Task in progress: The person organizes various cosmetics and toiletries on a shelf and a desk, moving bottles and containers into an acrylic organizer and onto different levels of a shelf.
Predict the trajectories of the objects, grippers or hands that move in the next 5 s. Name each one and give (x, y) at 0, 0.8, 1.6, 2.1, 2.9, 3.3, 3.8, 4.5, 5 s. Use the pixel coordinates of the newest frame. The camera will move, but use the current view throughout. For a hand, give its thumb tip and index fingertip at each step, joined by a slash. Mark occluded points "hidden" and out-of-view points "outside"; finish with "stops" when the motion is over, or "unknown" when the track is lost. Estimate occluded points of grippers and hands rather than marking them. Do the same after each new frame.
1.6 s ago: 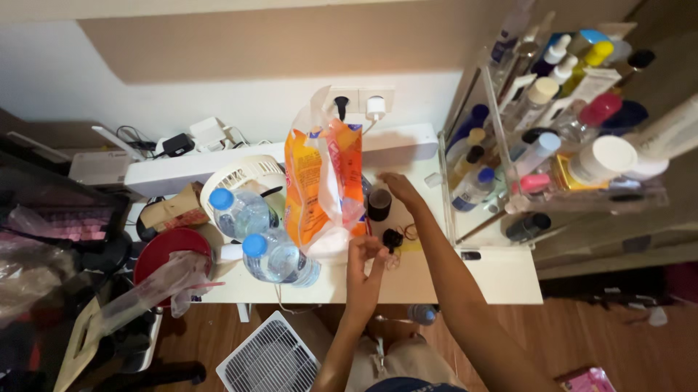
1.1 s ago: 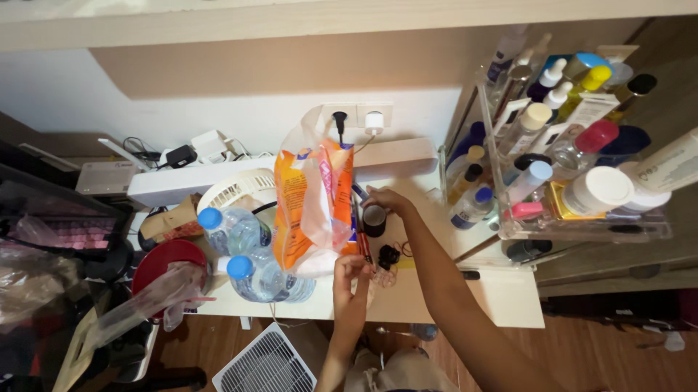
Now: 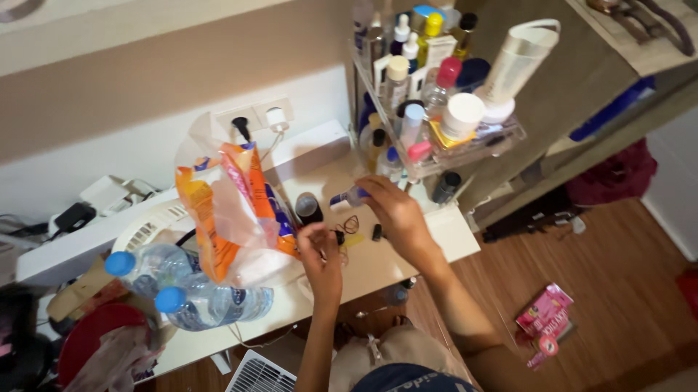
small clear bottle with blue cap: (349, 199) (460, 191) (488, 161) (450, 203) (501, 207) (473, 201) (401, 196) (390, 191) (390, 191)
left hand: (332, 236)/(324, 229) (406, 210)/(410, 188) (428, 178)/(428, 159) (421, 223)/(414, 207) (460, 241)/(437, 214) (434, 245)/(419, 225) (393, 252)/(384, 238) (358, 262)/(350, 251) (382, 247)/(374, 224)
right hand: (367, 201)/(362, 180) (512, 164)/(512, 138) (537, 145)/(550, 110) (472, 195)/(480, 160) (504, 201)/(519, 169) (476, 200)/(480, 174) (400, 196)/(403, 181) (399, 189)/(403, 175) (412, 239)/(405, 227)

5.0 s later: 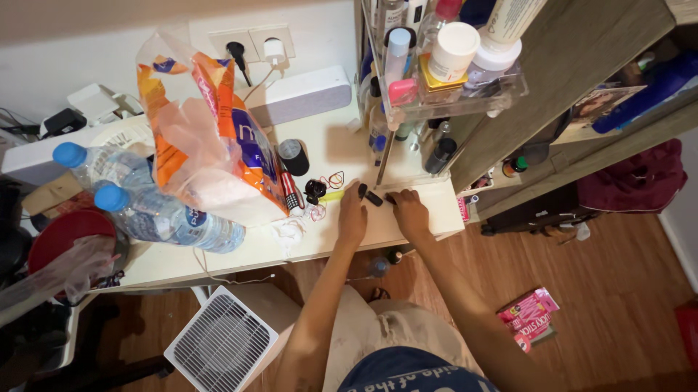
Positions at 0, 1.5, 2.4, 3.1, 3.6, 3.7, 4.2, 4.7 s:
small black USB stick: (362, 191) (339, 220) (310, 231) (326, 219) (338, 211) stops
small black USB stick: (390, 198) hidden hidden hidden hidden (341, 238) stops
thin dark hair ties: (335, 180) (335, 180) (325, 171) (328, 177) (347, 186) (345, 190) (349, 196) (330, 205)
left hand: (362, 210)/(357, 184) (329, 208)/(332, 207) (321, 220)/(316, 220) (341, 224)/(342, 210) (341, 220)/(331, 209) (322, 215)/(307, 218) (322, 209)/(324, 209) (303, 206)/(330, 204)
right hand: (396, 208)/(391, 195) (338, 228)/(336, 204) (331, 166)/(331, 160) (329, 172)/(335, 174) (347, 187)/(349, 189) (349, 191)/(350, 191) (353, 201)/(355, 197) (336, 209)/(331, 202)

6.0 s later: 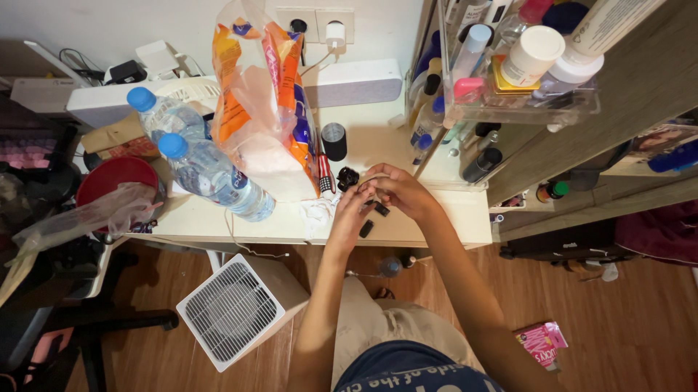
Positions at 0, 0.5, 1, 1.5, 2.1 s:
small yellow strip: hidden hidden hidden (355, 191) (371, 184)
left hand: (362, 194)/(368, 187) (350, 190)/(353, 188) (337, 207)/(313, 202) (332, 204)/(316, 197) (375, 202)/(349, 170)
right hand: (375, 182)/(370, 175) (367, 183)/(370, 174) (358, 197)/(355, 191) (362, 196)/(363, 188) (380, 188)/(381, 188)

